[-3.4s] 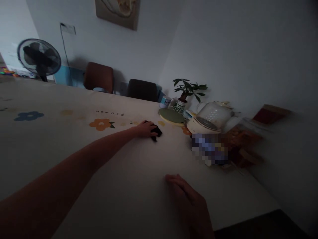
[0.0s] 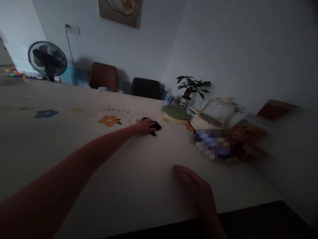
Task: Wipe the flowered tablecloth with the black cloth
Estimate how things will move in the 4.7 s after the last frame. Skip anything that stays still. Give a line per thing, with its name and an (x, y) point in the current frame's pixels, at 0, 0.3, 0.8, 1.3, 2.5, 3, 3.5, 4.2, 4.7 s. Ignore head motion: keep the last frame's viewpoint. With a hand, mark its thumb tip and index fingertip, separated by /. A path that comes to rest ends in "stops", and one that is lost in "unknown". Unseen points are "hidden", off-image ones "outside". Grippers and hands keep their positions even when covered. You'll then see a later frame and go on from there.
black cloth: (154, 126) (122, 137) (9, 141) hidden (140, 146) (40, 137) (22, 129) (140, 147) (135, 145)
left hand: (155, 129)/(156, 124) (122, 142)/(127, 134) (9, 150)/(27, 138) unknown

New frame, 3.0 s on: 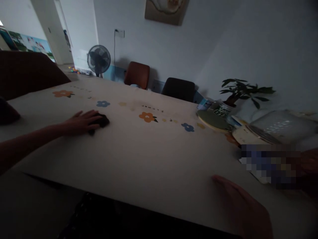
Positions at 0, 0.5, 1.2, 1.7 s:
black cloth: (99, 122) (90, 114) (176, 149) (170, 145)
left hand: (95, 125)/(100, 124) (95, 114)/(95, 112) (184, 145)/(181, 138) (102, 109)/(105, 113)

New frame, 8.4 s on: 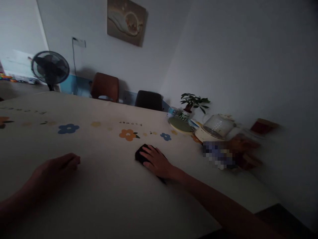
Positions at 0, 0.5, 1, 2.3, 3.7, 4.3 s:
black cloth: (145, 157) (133, 129) (132, 119) (116, 156) (120, 147) (92, 165)
right hand: (143, 162)/(138, 152) (128, 128)/(128, 125) (126, 116)/(128, 115) (110, 165)/(106, 154) (115, 153)/(112, 144) (84, 178)/(74, 167)

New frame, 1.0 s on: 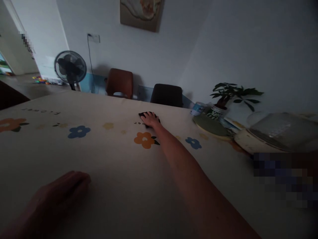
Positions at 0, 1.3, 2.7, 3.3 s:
black cloth: (148, 119) (130, 173) (135, 158) (100, 184)
right hand: (141, 116)/(143, 114) (121, 187)/(117, 168) (129, 168)/(125, 153) (89, 205)/(79, 186)

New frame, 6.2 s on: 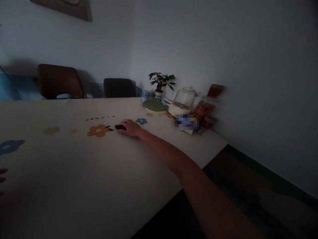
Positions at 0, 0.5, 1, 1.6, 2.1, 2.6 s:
black cloth: (121, 127) (87, 134) (105, 131) (124, 128) (123, 145) hidden
right hand: (119, 130)/(119, 125) (84, 137)/(86, 134) (66, 131)/(70, 131) (121, 127)/(123, 126) (124, 148)/(119, 143) (61, 167)/(69, 167)

